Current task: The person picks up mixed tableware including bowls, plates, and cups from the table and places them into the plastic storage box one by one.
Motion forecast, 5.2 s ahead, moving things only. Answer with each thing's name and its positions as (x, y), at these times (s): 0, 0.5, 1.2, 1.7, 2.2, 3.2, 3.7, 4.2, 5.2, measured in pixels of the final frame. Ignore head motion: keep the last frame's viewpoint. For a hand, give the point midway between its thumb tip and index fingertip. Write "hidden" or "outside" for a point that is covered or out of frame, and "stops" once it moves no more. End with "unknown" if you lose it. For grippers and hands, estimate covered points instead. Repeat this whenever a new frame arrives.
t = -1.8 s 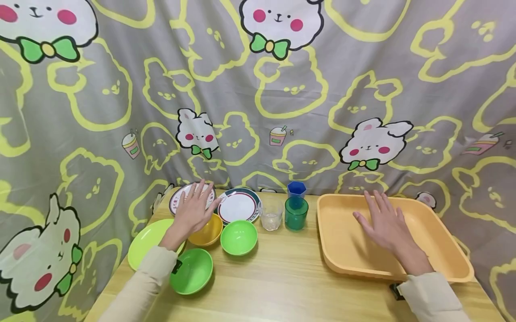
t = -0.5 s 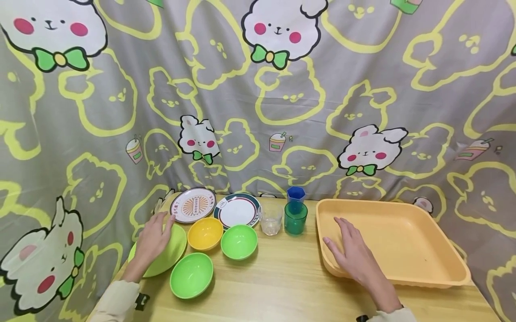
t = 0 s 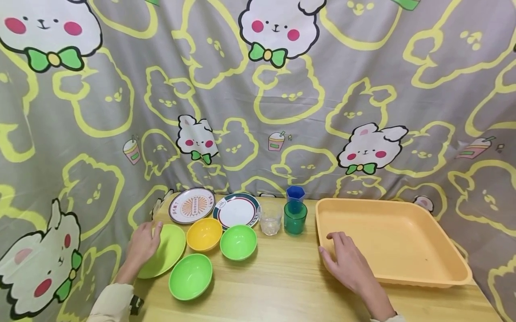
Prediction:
lime green plate: (160, 251) (160, 251) (160, 251) (160, 253) (157, 250) (151, 239) (159, 229) (168, 219) (204, 203)
left hand: (154, 223) (148, 230) (140, 245) (132, 246) (124, 245) (115, 239) unknown
right hand: (325, 244) (324, 256) (324, 256) stops

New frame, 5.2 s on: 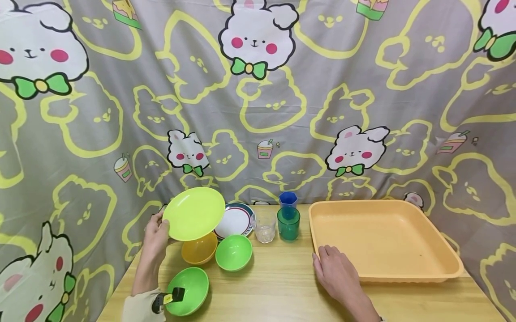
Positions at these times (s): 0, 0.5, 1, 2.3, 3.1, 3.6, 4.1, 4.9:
lime green plate: (193, 214) (211, 210) (223, 208) (253, 214) (264, 218) (272, 223) (276, 225) (278, 227)
left hand: (164, 217) (183, 212) (196, 212) (226, 209) (236, 212) (243, 216) (248, 218) (251, 219)
right hand: (319, 262) (320, 261) (319, 262) (318, 261) (310, 230) (302, 213) (300, 218) (304, 219)

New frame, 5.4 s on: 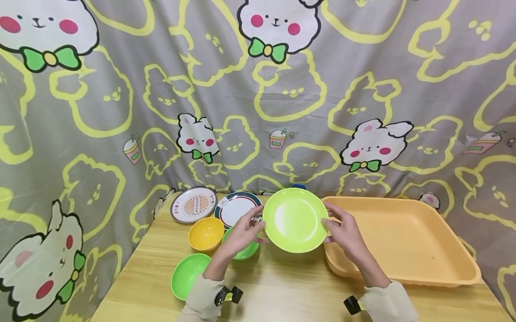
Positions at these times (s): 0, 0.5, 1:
lime green plate: (295, 220) (312, 216) (335, 212)
left hand: (265, 215) (236, 205) (198, 196)
right hand: (323, 212) (341, 209) (367, 207)

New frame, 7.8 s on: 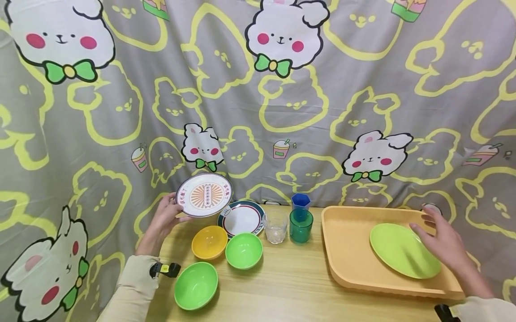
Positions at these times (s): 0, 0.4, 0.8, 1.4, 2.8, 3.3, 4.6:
white plate with orange sunburst pattern: (204, 195) (209, 194) (216, 194) (229, 195) (259, 200) (268, 201) (282, 209)
left hand: (177, 203) (182, 201) (188, 201) (203, 202) (233, 206) (243, 207) (257, 212)
right hand: (421, 216) (414, 210) (404, 204) (388, 198) (345, 198) (332, 199) (311, 209)

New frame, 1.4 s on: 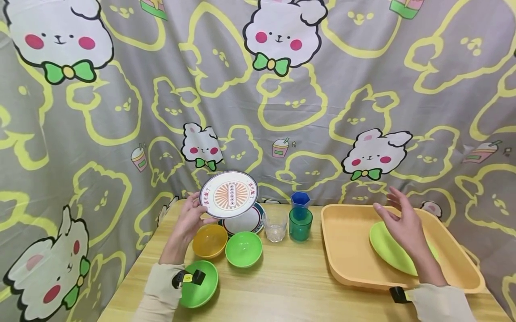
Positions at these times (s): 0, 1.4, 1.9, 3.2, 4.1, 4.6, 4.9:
white plate with orange sunburst pattern: (228, 194) (258, 199) (267, 199) (282, 208) (284, 209) (286, 209) (291, 209)
left hand: (202, 201) (232, 205) (242, 206) (256, 211) (257, 212) (260, 212) (262, 211)
right hand: (387, 196) (344, 196) (331, 197) (310, 207) (309, 209) (313, 208) (318, 207)

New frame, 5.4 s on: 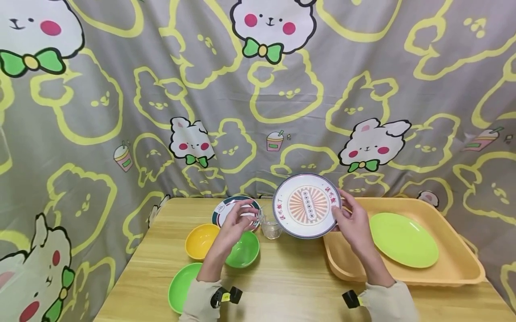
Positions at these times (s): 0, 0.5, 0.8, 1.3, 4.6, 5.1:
white plate with orange sunburst pattern: (307, 206) (333, 208) (345, 208) (367, 212) hidden (401, 239)
white plate with teal rim: (235, 213) (235, 213) (235, 213) (235, 213) (223, 214) (214, 209)
left hand: (253, 211) (237, 206) (226, 198) (219, 195) (206, 206) (199, 202)
right hand: (336, 199) (363, 198) (376, 198) (399, 201) unknown

